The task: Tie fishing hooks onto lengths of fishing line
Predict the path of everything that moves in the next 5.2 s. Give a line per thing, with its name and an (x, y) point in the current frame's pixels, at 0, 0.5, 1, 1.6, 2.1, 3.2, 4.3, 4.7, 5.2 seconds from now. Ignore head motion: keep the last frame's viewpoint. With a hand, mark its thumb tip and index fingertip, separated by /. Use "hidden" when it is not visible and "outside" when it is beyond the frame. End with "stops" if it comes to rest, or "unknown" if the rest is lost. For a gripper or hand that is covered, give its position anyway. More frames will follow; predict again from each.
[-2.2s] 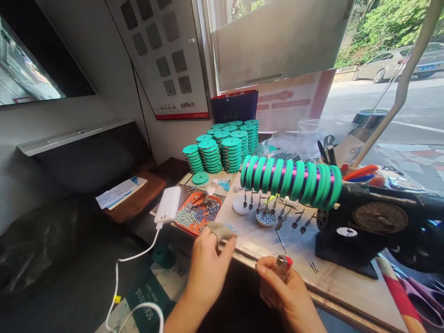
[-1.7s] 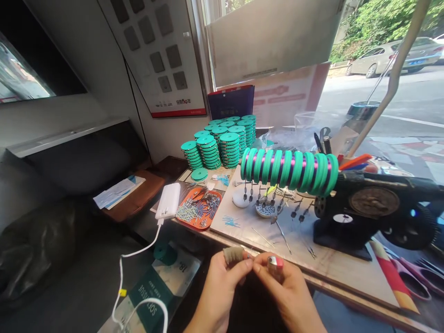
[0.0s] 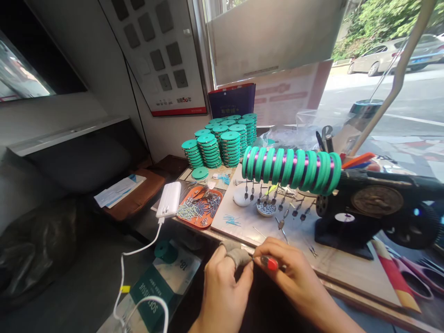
red translucent lighter: (271, 264) (271, 256) (270, 248) (269, 245) (267, 245) (268, 244) (269, 243) (268, 243) (261, 239)
left hand: (249, 260)/(255, 265) (251, 260)/(257, 267) (255, 256)/(254, 257) (249, 258)/(259, 254) (246, 257)/(255, 254) (247, 258)/(256, 252) (256, 254)/(255, 255) (256, 260)/(255, 254) (254, 253)/(256, 252)
right hand: (259, 257)/(255, 268) (254, 255)/(263, 272) (254, 252)/(264, 266) (253, 252)/(262, 262) (250, 252)/(262, 262) (253, 251)/(264, 262) (255, 250)/(260, 262) (255, 247)/(262, 263) (250, 244)/(259, 258)

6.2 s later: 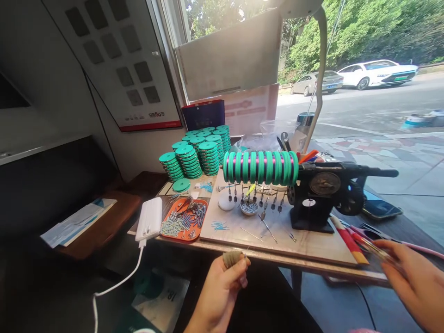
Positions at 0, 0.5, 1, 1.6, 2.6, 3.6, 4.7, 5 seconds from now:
red translucent lighter: (375, 249) (370, 242) (369, 242) (370, 243) (394, 256) stops
thin fishing line with small hook: (245, 257) (247, 258) (248, 259) (250, 259) (252, 259) (252, 260) (254, 257) (255, 256)
left hand: (250, 259)/(251, 264) (250, 263)/(252, 268) (251, 262)/(250, 269) (255, 263)/(254, 268) (258, 264)/(259, 264) (253, 263)/(250, 270) (259, 264)/(255, 265) (260, 264)/(254, 268)
right hand: (381, 256)/(371, 247) (373, 250)/(368, 242) (372, 249)/(366, 240) (371, 248)/(365, 240) (258, 260)/(252, 267) (256, 257)/(256, 267) stops

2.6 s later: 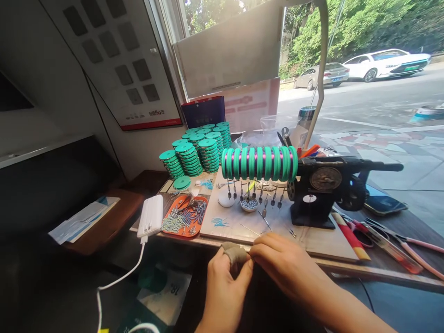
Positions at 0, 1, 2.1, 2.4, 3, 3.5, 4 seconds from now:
left hand: (255, 259)/(257, 260) (251, 259)/(247, 266) (256, 260)/(252, 261) (257, 260)/(251, 263) (255, 263)/(253, 263) stops
right hand: (256, 255)/(250, 262) (253, 253)/(253, 262) (255, 254)/(255, 263) (254, 253)/(255, 262) (256, 254)/(255, 263) (256, 253)/(258, 264) (255, 253)/(259, 263)

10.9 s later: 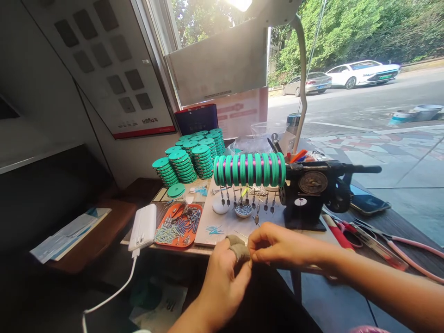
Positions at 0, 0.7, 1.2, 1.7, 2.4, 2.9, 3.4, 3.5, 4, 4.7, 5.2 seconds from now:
thin fishing line with small hook: (250, 257) (250, 254) (249, 252) (249, 252) (250, 251) (247, 249) (245, 245) stops
left hand: (252, 261)/(259, 265) (252, 253)/(255, 265) (252, 257)/(250, 260) (251, 252)/(251, 250) (246, 259)/(256, 258) (243, 259)/(252, 259) (241, 257)/(250, 258) (242, 256)/(251, 254) (247, 246)/(249, 246) stops
right hand: (256, 262)/(258, 267) (252, 254)/(254, 262) (251, 252)/(255, 261) (253, 254)/(255, 260) (256, 258)/(258, 262) (257, 257)/(256, 262) (255, 253)/(256, 258) (255, 253)/(254, 257) (252, 248)/(253, 252) (249, 250)/(254, 254) (248, 248)/(251, 253)

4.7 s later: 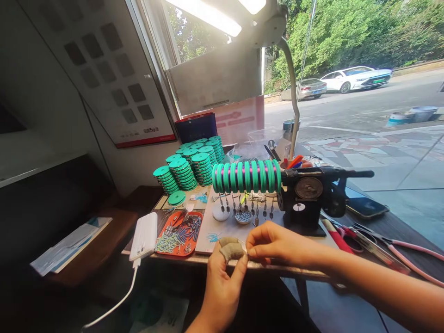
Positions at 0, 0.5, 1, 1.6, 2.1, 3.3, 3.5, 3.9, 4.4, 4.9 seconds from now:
right hand: (249, 257)/(254, 262) (248, 256)/(252, 261) (248, 254)/(252, 260) (252, 258)/(256, 263) (252, 254)/(255, 259) (244, 251)/(249, 254) (245, 250)/(250, 254) (243, 249)/(249, 259) (246, 252)/(251, 256) (246, 252)/(251, 255)

